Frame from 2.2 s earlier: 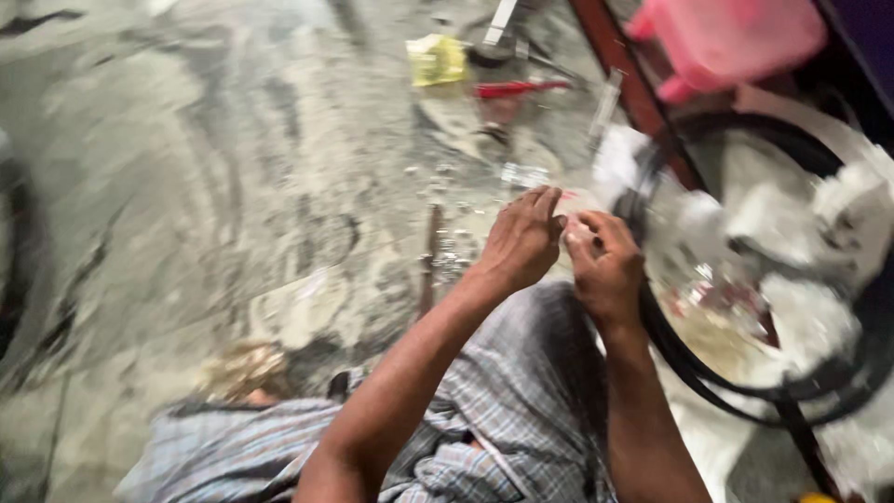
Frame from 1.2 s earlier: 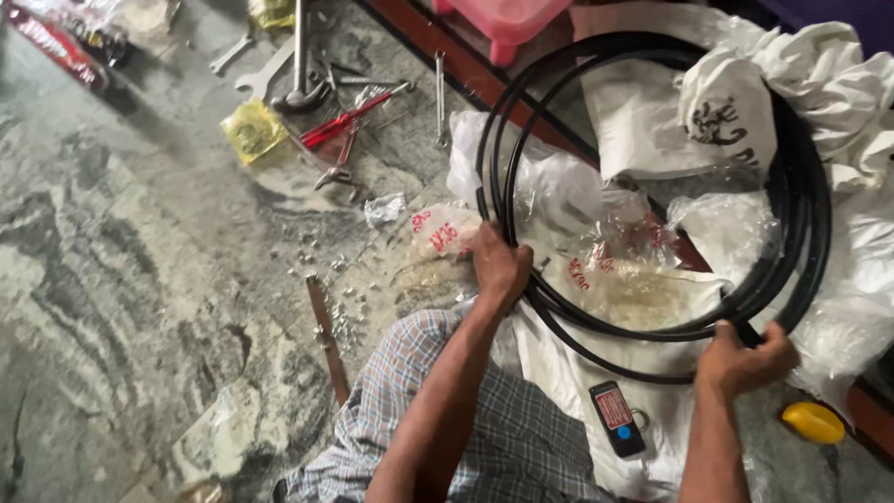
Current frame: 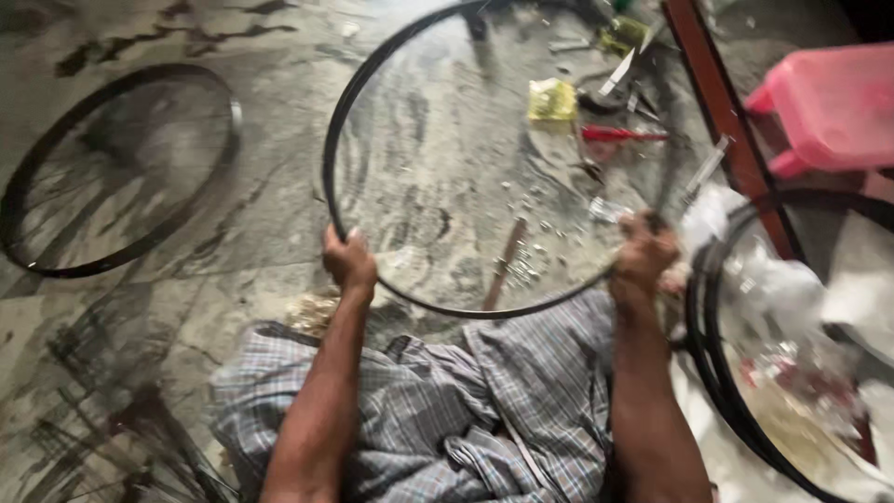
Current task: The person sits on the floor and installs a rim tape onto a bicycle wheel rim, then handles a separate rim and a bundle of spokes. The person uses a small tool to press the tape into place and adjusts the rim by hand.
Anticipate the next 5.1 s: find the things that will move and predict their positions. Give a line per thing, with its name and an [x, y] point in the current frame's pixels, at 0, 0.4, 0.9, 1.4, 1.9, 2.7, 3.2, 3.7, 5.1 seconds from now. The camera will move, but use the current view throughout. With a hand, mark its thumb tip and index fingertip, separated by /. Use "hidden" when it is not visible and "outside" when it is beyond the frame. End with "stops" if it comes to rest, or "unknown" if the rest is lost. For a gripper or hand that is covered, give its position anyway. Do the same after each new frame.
black bicycle rim without spokes: [500, 156] [388, 177] [373, 162] [374, 155] [369, 150] [368, 153] [367, 151] [330, 121] [154, 186]
left hand: [355, 234]/[348, 230] [301, 260]/[291, 260] [313, 259]/[300, 261] [363, 249]/[365, 246] [411, 258]/[407, 256] [409, 268]/[412, 260] [421, 266]/[418, 260] [429, 217]/[426, 215] [276, 215]/[272, 189]
right hand: [629, 226]/[631, 221] [511, 193]/[513, 199] [498, 212]/[505, 209] [497, 216]/[502, 206] [482, 217]/[485, 210] [486, 216]/[487, 215] [484, 216]/[486, 219] [493, 184]/[489, 174] [355, 318]/[356, 297]

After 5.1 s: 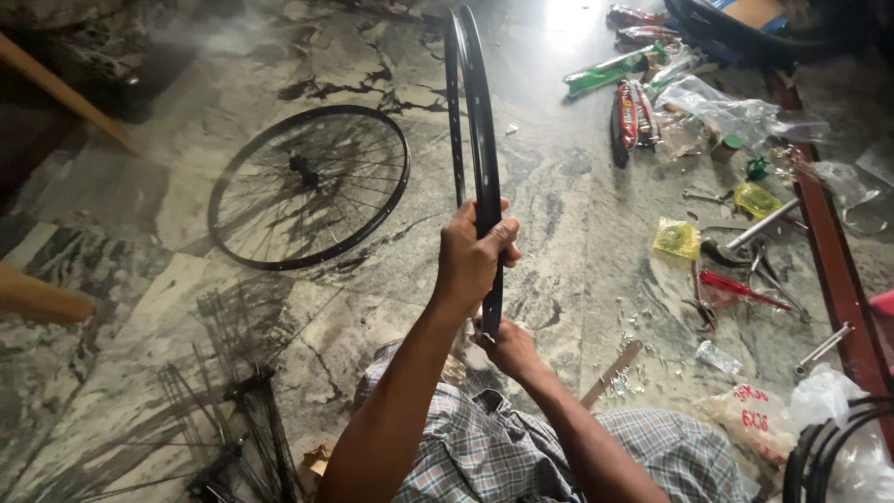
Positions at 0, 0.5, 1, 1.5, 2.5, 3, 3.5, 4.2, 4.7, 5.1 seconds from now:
black bicycle rim without spokes: [475, 175] [461, 167] [482, 159] [505, 155] [538, 180] [542, 180] [557, 170] [594, 164] [868, 205] outside
left hand: [514, 219]/[507, 205] [506, 216]/[500, 200] [519, 222]/[511, 207] [539, 232]/[532, 230] [575, 252]/[561, 239] [579, 244]/[564, 229] [582, 249]/[565, 242] [561, 230]/[555, 238] [697, 257]/[696, 257] [749, 279]/[744, 275]
right hand: [470, 339]/[475, 323] [495, 331]/[491, 313] [490, 312]/[488, 313] [510, 329]/[512, 318] [513, 353]/[518, 338] [598, 272]/[585, 277] [547, 327]/[533, 335] [644, 307]/[643, 314] outside outside

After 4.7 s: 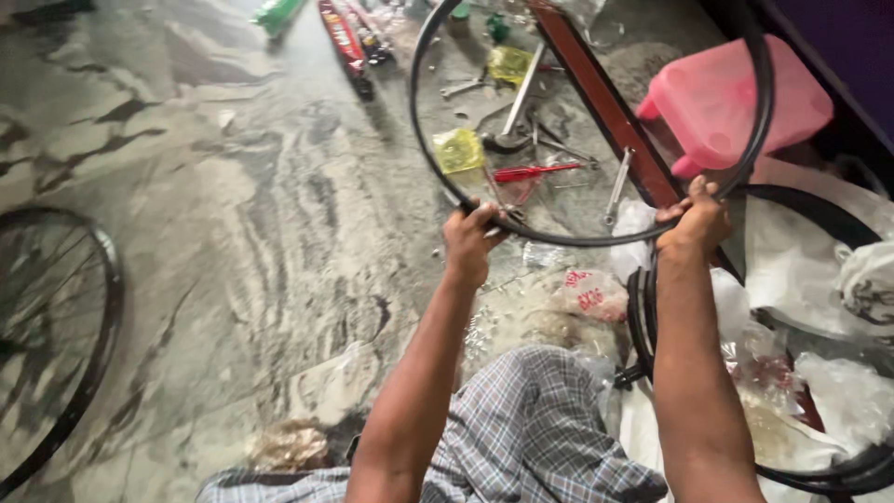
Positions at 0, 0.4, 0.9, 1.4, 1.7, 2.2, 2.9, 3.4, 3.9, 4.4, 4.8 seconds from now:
black bicycle rim without spokes: [591, 92] [645, 91] [664, 91] stops
black bicycle rim without spokes: [796, 333] [796, 333] [796, 333] [766, 285] [767, 285] outside [441, 192] [309, 263] [275, 267] [305, 227] [289, 242]
left hand: [487, 204]/[488, 203] [546, 186]/[542, 180] [561, 234]/[562, 233] [707, 370]/[712, 361] [716, 392]/[720, 384] [782, 384]/[770, 370] [518, 352]/[533, 322] [311, 349]/[316, 343] [299, 304]/[288, 276] [337, 312]/[325, 284] [337, 302]/[324, 275]
right hand: [698, 179]/[700, 192] [710, 169]/[698, 184] [668, 189]/[671, 186] [820, 424]/[850, 438] [794, 407]/[804, 427] outside [491, 410]/[535, 367] [410, 442]/[408, 423] [393, 384]/[396, 383] [397, 392]/[391, 380] [403, 350]/[402, 350]

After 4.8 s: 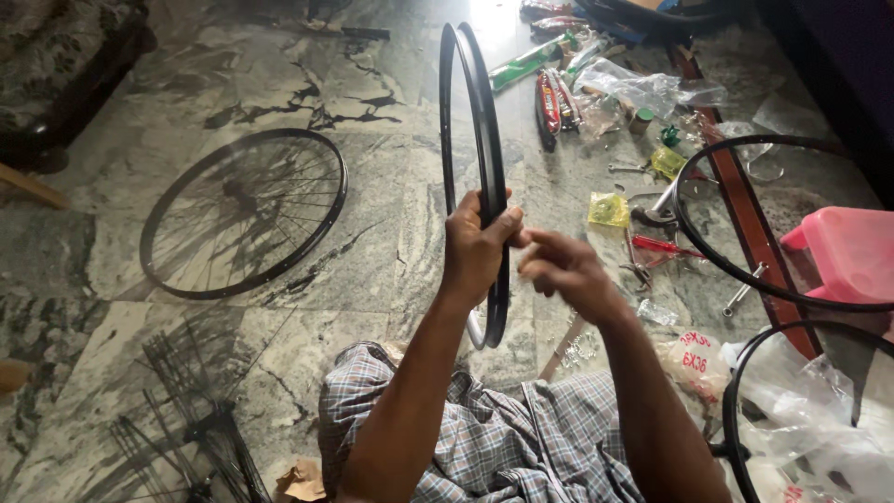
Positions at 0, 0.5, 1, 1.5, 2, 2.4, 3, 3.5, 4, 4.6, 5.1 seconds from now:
black bicycle rim without spokes: [475, 186] [470, 188] [464, 172] [476, 177] [475, 178] [478, 174] [481, 178] [524, 153] [530, 193] [453, 201] [469, 206]
left hand: [516, 209]/[511, 194] [513, 213]/[508, 205] [508, 207]/[504, 200] [516, 209]/[512, 203] [516, 212]/[513, 203] [519, 219]/[515, 209] [524, 226]/[521, 221] [501, 274]/[497, 278] [469, 289]/[474, 303] [442, 303]/[440, 312] [489, 302]/[485, 308]
right hand: [523, 288]/[519, 292] [474, 345]/[473, 333] [493, 339]/[495, 322] [481, 336]/[490, 334] [484, 345]/[488, 332] [499, 312]/[494, 315] [492, 352]/[492, 327] [556, 254]/[569, 253] [574, 251]/[579, 257] [506, 267]/[513, 276] [523, 283]/[528, 286]

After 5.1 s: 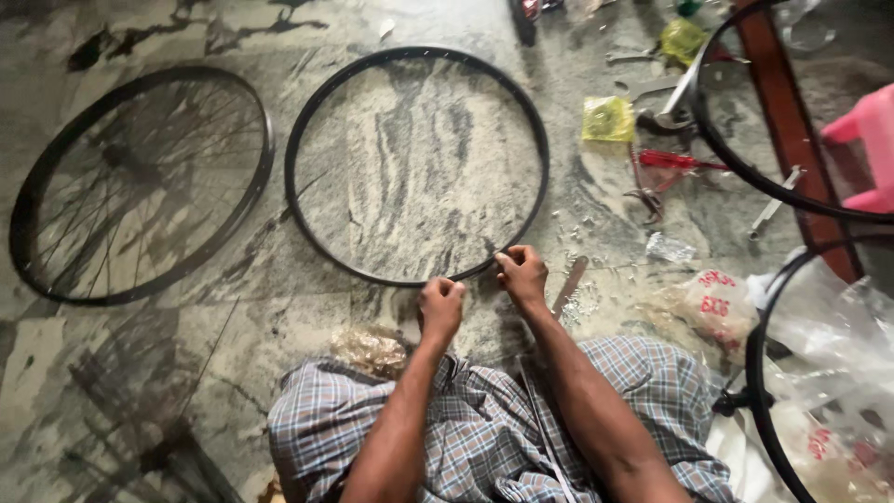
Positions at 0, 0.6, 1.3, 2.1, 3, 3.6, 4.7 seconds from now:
black bicycle rim without spokes: [418, 166] [412, 187] stops
left hand: [461, 285]/[457, 289] [658, 330]/[665, 324] [796, 443]/[802, 438] outside [446, 365]/[452, 358] [414, 398]/[423, 392] [392, 368]/[400, 365]
right hand: [499, 253]/[506, 254] [665, 295]/[677, 285] [888, 489]/[893, 481] outside [460, 397]/[458, 390] [425, 430]/[423, 424] [399, 387]/[394, 377]

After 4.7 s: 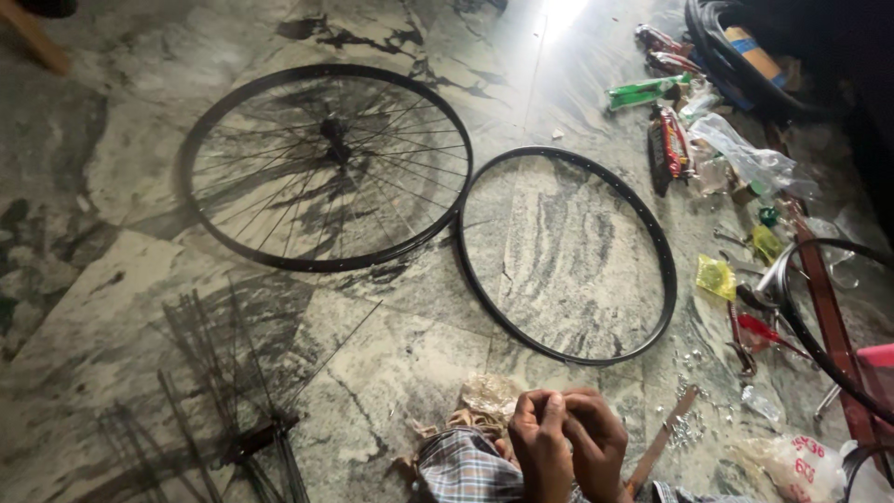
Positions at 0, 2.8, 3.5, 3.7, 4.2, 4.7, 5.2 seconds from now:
right hand: [564, 416]/[564, 406] [608, 456]/[606, 447] [679, 481]/[679, 472] [694, 496]/[695, 489] outside/[706, 499] [639, 458]/[637, 450] [624, 447]/[620, 439]

